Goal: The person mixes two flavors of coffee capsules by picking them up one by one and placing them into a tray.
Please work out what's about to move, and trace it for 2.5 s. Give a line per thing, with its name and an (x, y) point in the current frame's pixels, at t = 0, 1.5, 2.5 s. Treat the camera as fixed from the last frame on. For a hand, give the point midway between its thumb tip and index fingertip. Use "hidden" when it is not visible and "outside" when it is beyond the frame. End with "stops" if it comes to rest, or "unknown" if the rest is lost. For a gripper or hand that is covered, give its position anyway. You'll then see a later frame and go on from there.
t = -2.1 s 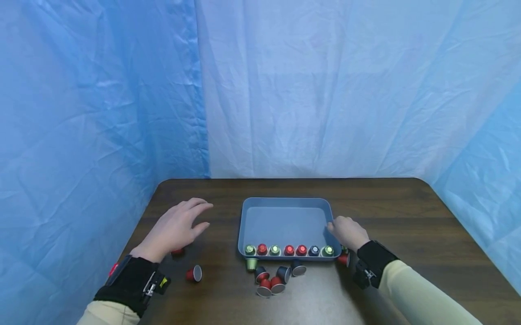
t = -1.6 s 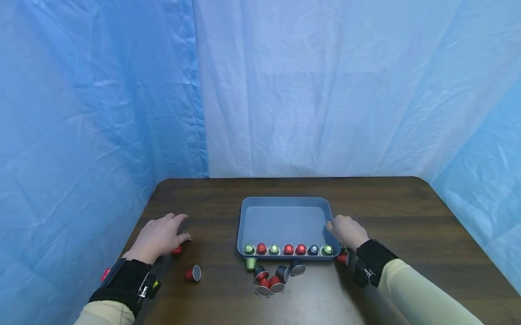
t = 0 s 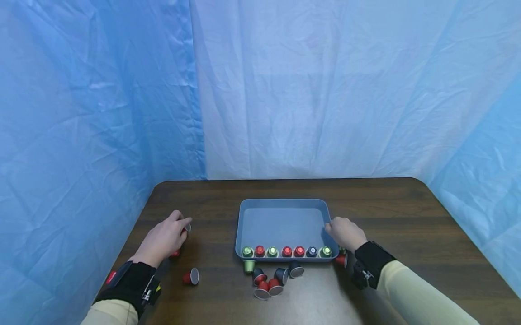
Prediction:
red coffee capsule: (186, 228) (196, 216) (242, 217)
left hand: (188, 226) (198, 219) (242, 221)

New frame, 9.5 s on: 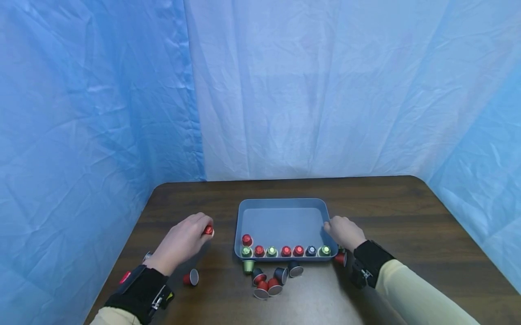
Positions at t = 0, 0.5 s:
red coffee capsule: (208, 231) (225, 228)
left hand: (211, 233) (227, 231)

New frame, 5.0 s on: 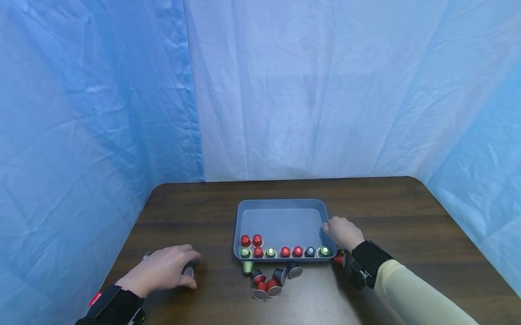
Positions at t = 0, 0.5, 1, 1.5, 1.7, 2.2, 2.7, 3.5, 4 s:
red coffee capsule: (188, 274) (186, 275) (187, 274) (193, 265) (199, 258) (208, 248) (213, 246) (231, 240) (244, 239)
left hand: (197, 272) (189, 276) (189, 276) (198, 266) (205, 258) (213, 247) (216, 251) (233, 244) (245, 242)

